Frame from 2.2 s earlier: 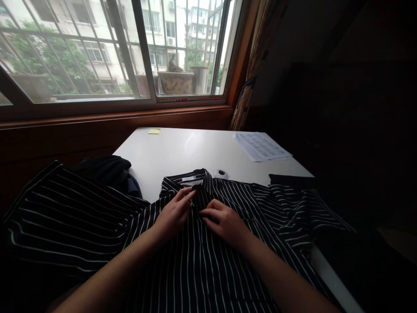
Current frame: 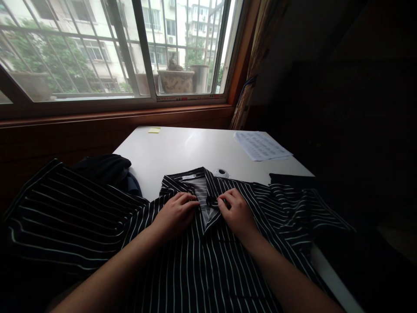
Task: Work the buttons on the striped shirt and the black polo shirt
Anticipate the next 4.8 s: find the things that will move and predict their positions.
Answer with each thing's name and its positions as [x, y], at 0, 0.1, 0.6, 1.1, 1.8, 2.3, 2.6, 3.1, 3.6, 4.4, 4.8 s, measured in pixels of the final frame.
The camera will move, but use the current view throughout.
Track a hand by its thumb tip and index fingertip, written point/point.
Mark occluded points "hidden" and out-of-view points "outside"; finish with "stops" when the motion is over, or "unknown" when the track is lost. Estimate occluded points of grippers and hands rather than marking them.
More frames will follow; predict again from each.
black shirt with white stripes: [201, 250] [201, 251] [199, 248] [199, 236] [202, 244] [200, 241] stops
left hand: [193, 211]/[202, 204] [193, 211]/[202, 202] [192, 207]/[201, 195] [190, 193]/[199, 183] [202, 217]/[201, 219] [200, 215]/[200, 216] [200, 215]/[200, 217] [200, 214]/[198, 217] [200, 215]/[199, 217] stops
right hand: [221, 199]/[218, 201] [219, 201]/[216, 199] [213, 199]/[212, 192] [210, 186]/[211, 178] [221, 185]/[217, 188] [204, 221]/[204, 219] stops

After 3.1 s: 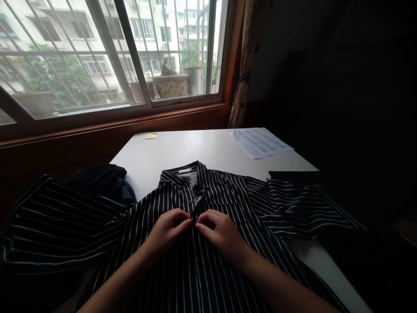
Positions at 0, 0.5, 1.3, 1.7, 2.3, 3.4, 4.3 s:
right hand: [199, 225]/[198, 228] [199, 224]/[197, 227] [199, 224]/[198, 227] [199, 225]/[198, 227] [201, 222]/[191, 220] [205, 218]/[197, 218] [205, 220]/[196, 213]

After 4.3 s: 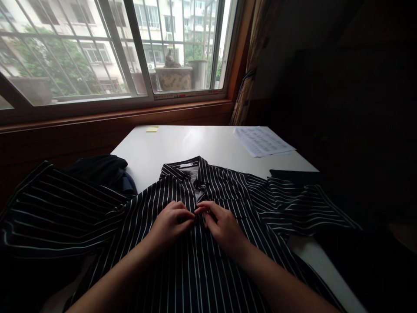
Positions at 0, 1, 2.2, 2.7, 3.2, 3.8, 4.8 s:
left hand: [194, 220]/[196, 220] [196, 220]/[196, 222] [196, 216]/[196, 221] [195, 214]/[196, 222] [194, 214]/[194, 225] [188, 208]/[193, 211] [187, 215]/[192, 199]
right hand: [206, 214]/[197, 207] [210, 213]/[199, 203] [201, 218]/[197, 214] [199, 221]/[197, 216] [200, 217]/[198, 219] [203, 217]/[201, 218] [199, 222]/[198, 219]

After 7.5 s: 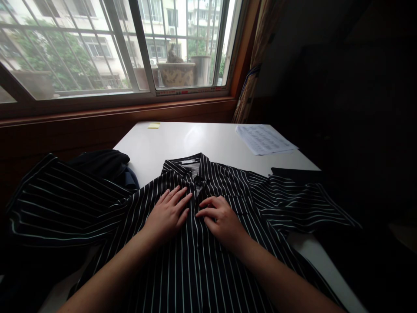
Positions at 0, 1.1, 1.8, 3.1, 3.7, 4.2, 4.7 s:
right hand: [206, 215]/[196, 217] [205, 216]/[195, 217] [204, 216]/[196, 217] [206, 212]/[196, 214] [206, 201]/[197, 204] [207, 201]/[197, 205] [216, 196]/[207, 200]

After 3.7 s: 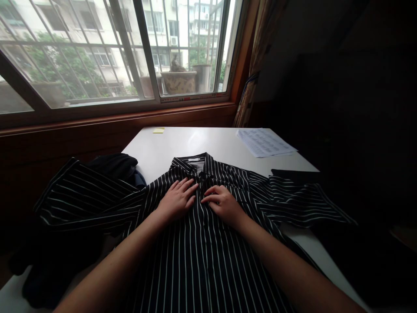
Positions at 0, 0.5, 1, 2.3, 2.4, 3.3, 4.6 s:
left hand: [195, 198]/[199, 185] [191, 194]/[196, 182] [204, 225]/[202, 226] [207, 225]/[205, 229] stops
right hand: [210, 200]/[202, 203] [211, 200]/[202, 203] [219, 195]/[211, 199] [210, 230]/[207, 227] [209, 230]/[208, 228] [211, 229]/[210, 227] [208, 222]/[202, 221]

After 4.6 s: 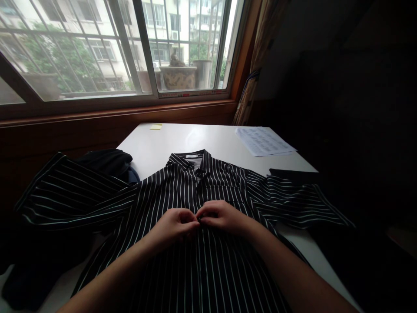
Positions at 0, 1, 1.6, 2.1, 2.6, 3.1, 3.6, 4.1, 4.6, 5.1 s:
left hand: [201, 224]/[198, 228] [189, 225]/[198, 221] [189, 225]/[198, 221] [189, 225]/[198, 221] [189, 226]/[198, 221] [196, 224]/[199, 222] [201, 224]/[199, 227] [199, 225]/[197, 229] stops
right hand: [202, 222]/[196, 221] [205, 220]/[200, 219] [205, 219]/[201, 219] [205, 219]/[201, 218] stops

